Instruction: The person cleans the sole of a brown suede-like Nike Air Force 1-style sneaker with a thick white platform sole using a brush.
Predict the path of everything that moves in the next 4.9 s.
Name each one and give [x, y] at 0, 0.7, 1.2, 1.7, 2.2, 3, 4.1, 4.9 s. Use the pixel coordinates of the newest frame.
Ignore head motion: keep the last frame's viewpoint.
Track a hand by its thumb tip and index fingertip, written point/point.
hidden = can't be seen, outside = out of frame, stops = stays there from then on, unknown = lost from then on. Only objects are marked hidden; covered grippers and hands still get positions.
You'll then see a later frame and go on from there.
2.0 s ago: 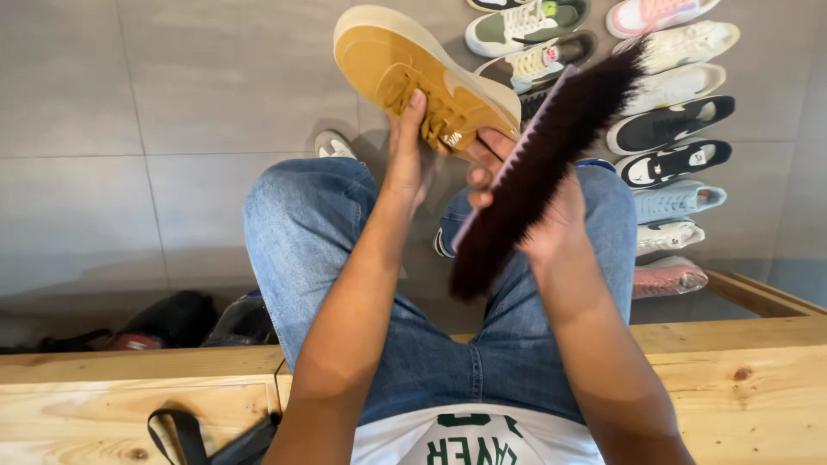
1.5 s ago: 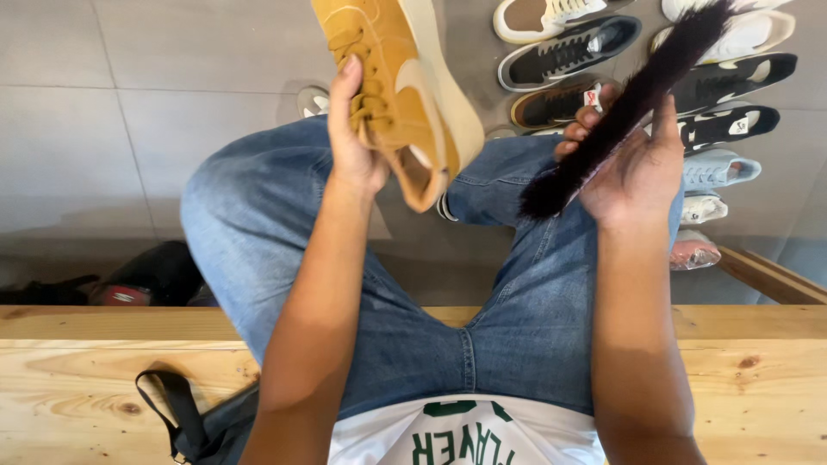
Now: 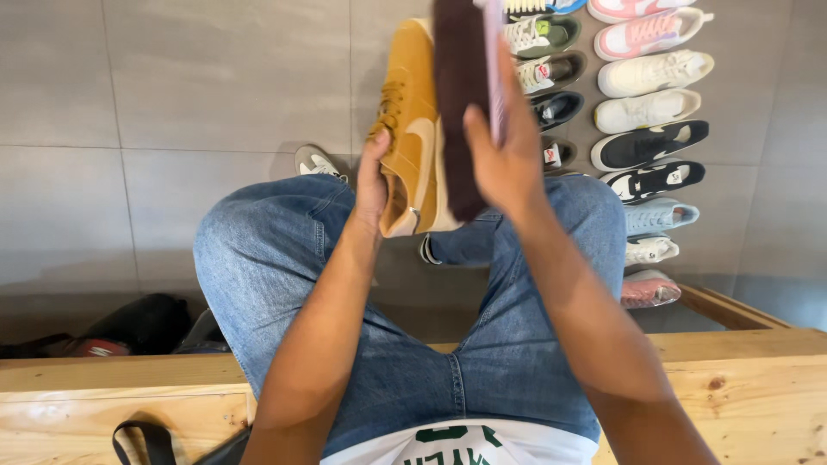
tan suede sneaker with white platform sole: [411, 132] [434, 132] [423, 104] [435, 120] [435, 122] [435, 122] [426, 124] [417, 122]
lilac brush with dark bristles: [468, 103] [487, 115] [462, 143] [493, 118] [512, 117] [507, 116] [481, 124] [460, 130]
left hand: [387, 135]/[419, 127] [416, 125]/[435, 110] [399, 113]/[422, 90] [410, 118]/[413, 86] [402, 122]/[401, 86] [407, 129]/[404, 85] [411, 126]/[398, 86] [410, 118]/[389, 85]
right hand: [473, 118]/[503, 52] [485, 137]/[519, 68] [474, 177]/[494, 114] [496, 136]/[519, 113] [518, 110]/[534, 111] [519, 108]/[523, 112] [491, 117]/[491, 123] [475, 123]/[470, 133]

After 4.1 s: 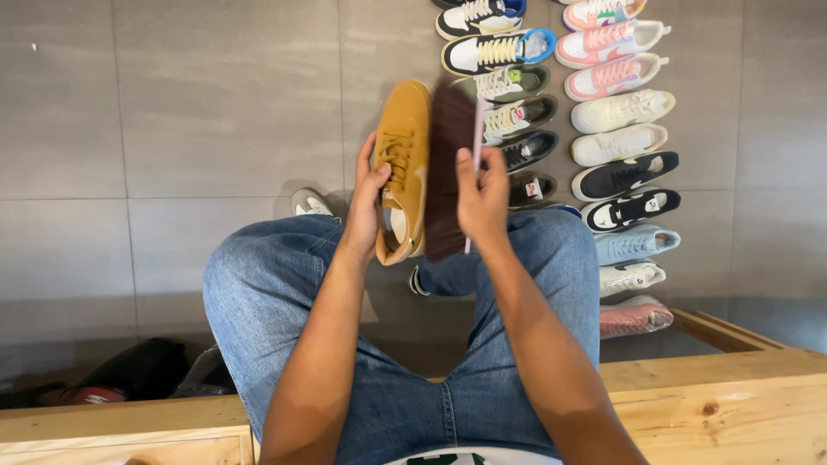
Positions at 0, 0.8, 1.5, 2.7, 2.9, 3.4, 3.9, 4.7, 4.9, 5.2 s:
lilac brush with dark bristles: [455, 168] [436, 174] [447, 166] [458, 160] [493, 147] [481, 156] [452, 169] [457, 152] [504, 144] [452, 168]
left hand: [388, 173]/[377, 138] [387, 167]/[370, 137] [375, 162]/[360, 131] [408, 189]/[374, 121] [402, 195]/[378, 128] [400, 183]/[375, 125] [391, 168]/[374, 122] [360, 149]/[407, 153] [367, 146]/[409, 156] [368, 148]/[374, 165]
right hand: [463, 162]/[464, 166] [449, 167]/[446, 176] [463, 156]/[456, 164] [468, 155]/[469, 149] [511, 139]/[500, 143] [512, 155]/[482, 146] [468, 156]/[458, 156] [446, 152]/[449, 169] [512, 133]/[494, 137] [451, 171]/[456, 156]

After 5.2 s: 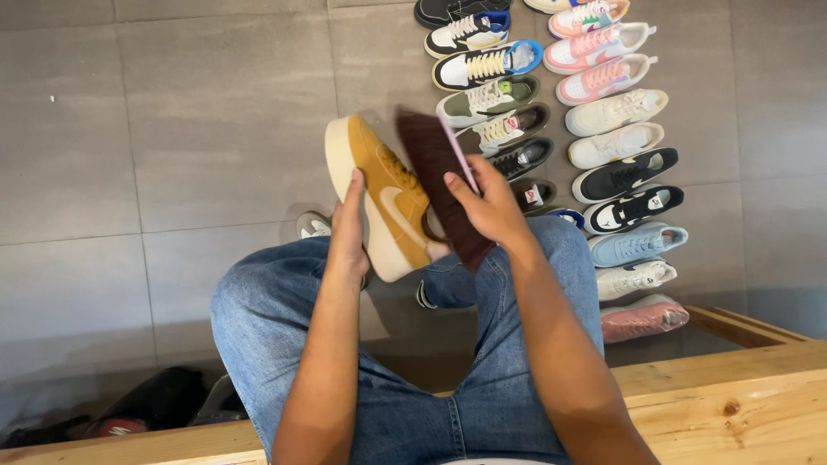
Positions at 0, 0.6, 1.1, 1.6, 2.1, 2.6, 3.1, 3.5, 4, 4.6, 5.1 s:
tan suede sneaker with white platform sole: [382, 196] [358, 189] [358, 192] [378, 192] [378, 197] [392, 199] [394, 205] [406, 225] [400, 234] [404, 240] [382, 220]
lilac brush with dark bristles: [445, 185] [420, 178] [402, 193] [444, 167] [434, 167] [450, 164] [462, 155] [474, 160] [457, 177] stops
left hand: [361, 172]/[369, 187] [339, 177]/[320, 187] [361, 183]/[337, 184] [406, 191]/[350, 172] [413, 193]/[362, 172] [421, 204]/[375, 170] [418, 215]/[376, 169] [404, 234]/[400, 180] [387, 199]/[402, 211] [386, 182]/[406, 208] [341, 177]/[391, 182]
right hand: [444, 188]/[447, 172] [424, 191]/[435, 175] [406, 203]/[419, 184] [442, 172]/[459, 157] [437, 178]/[458, 139] [454, 161]/[475, 127] [473, 154]/[481, 127] [486, 159]/[476, 142] [457, 177]/[455, 183] [463, 164]/[460, 186] [453, 156]/[450, 157]

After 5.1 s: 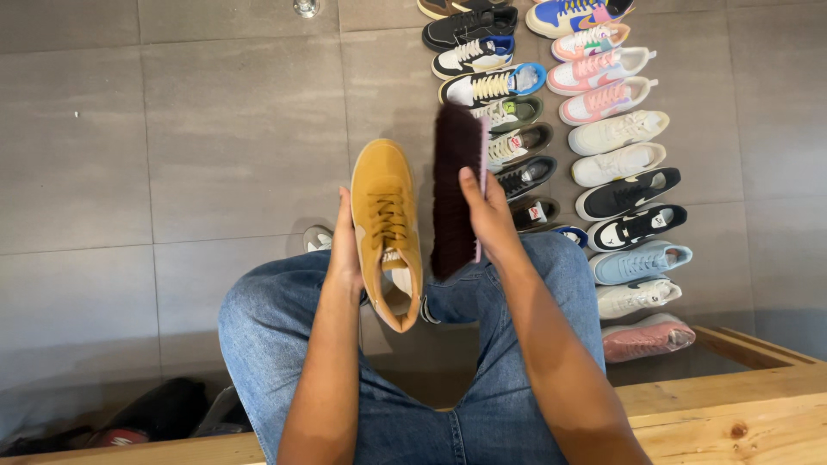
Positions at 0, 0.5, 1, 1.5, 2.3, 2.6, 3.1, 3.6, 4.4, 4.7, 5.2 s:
tan suede sneaker with white platform sole: [386, 232] [385, 231] [383, 232] [394, 229] [381, 222] [372, 214] [381, 221] [383, 223] [396, 227] stops
lilac brush with dark bristles: [459, 190] [445, 205] [444, 198] [433, 203] [440, 213] [432, 217] [442, 200] [453, 198] [463, 198] [467, 186] [440, 201]
left hand: [349, 191]/[396, 196] [356, 203]/[366, 209] [346, 199]/[356, 213] [373, 187]/[407, 185] [347, 181]/[390, 183] [340, 182]/[376, 173] [358, 190]/[373, 178] [359, 198]/[367, 189] [386, 204]/[383, 186] [382, 205]/[378, 185] [410, 208]/[375, 192]
right hand: [455, 172]/[453, 173] [457, 191]/[452, 197] [437, 195]/[448, 196] [430, 194]/[428, 196] [440, 205]/[445, 204] [432, 210]/[431, 211] [435, 197]/[446, 200] [461, 183]/[453, 186] [462, 189]/[452, 189] [468, 175]/[458, 183] [448, 201]/[460, 191]

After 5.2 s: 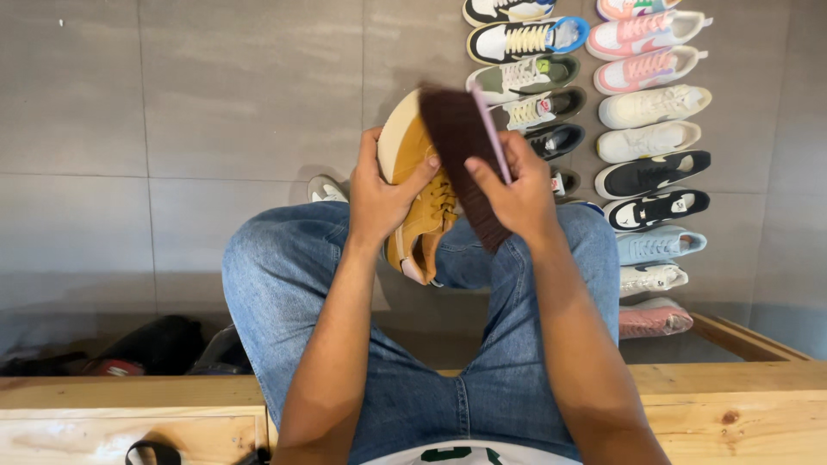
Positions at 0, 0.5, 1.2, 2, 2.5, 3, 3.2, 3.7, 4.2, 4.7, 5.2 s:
tan suede sneaker with white platform sole: [416, 187] [426, 181] [430, 187] [426, 212] [422, 224] [347, 160] [359, 152] [378, 154] [350, 127] [352, 119] [361, 116]
lilac brush with dark bristles: [468, 163] [508, 134] [500, 140] [514, 158] [510, 170] [452, 213] [469, 193] [481, 172] [418, 165] [436, 149] [464, 130]
left hand: [441, 167]/[402, 146] [448, 203]/[409, 143] [440, 219]/[409, 149] [438, 168]/[440, 147] [430, 185]/[445, 152] [292, 145]/[294, 141] [300, 151]/[324, 126] [312, 147]/[361, 123] [379, 154]/[337, 137] [367, 143]/[321, 147] [381, 154]/[307, 135]
right hand: [478, 164]/[492, 153] [524, 132]/[519, 123] [513, 140]/[500, 131] [519, 142]/[557, 102] [520, 149]/[529, 103] [443, 210]/[444, 143] [449, 205]/[459, 121] [483, 179]/[503, 115] [418, 204]/[443, 142] [445, 172]/[461, 124] [471, 159]/[490, 106]

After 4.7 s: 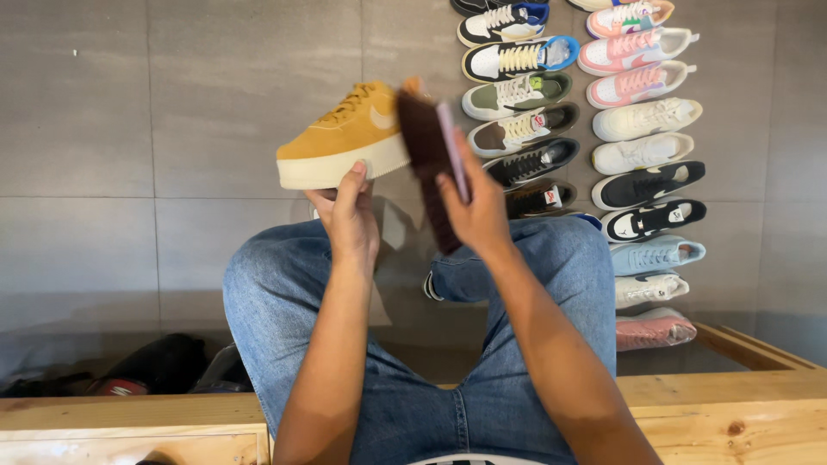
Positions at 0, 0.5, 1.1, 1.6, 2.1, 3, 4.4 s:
tan suede sneaker with white platform sole: [351, 139] [360, 136] [352, 135] [367, 150] [345, 142] [365, 158] [370, 145]
lilac brush with dark bristles: [433, 165] [460, 147] [433, 155] [433, 183] [480, 149] [433, 164] [425, 239]
left hand: [366, 162]/[322, 166] [380, 172]/[309, 155] [396, 171]/[307, 148] [407, 191]/[338, 154] [365, 170]/[280, 163] [315, 154]/[359, 152] [343, 161]/[380, 145]
right hand: [442, 188]/[456, 142] [467, 174]/[484, 124] [465, 196]/[475, 141] [455, 204]/[451, 167] [490, 160]/[505, 124] [444, 185]/[446, 153] [463, 262]/[445, 222]

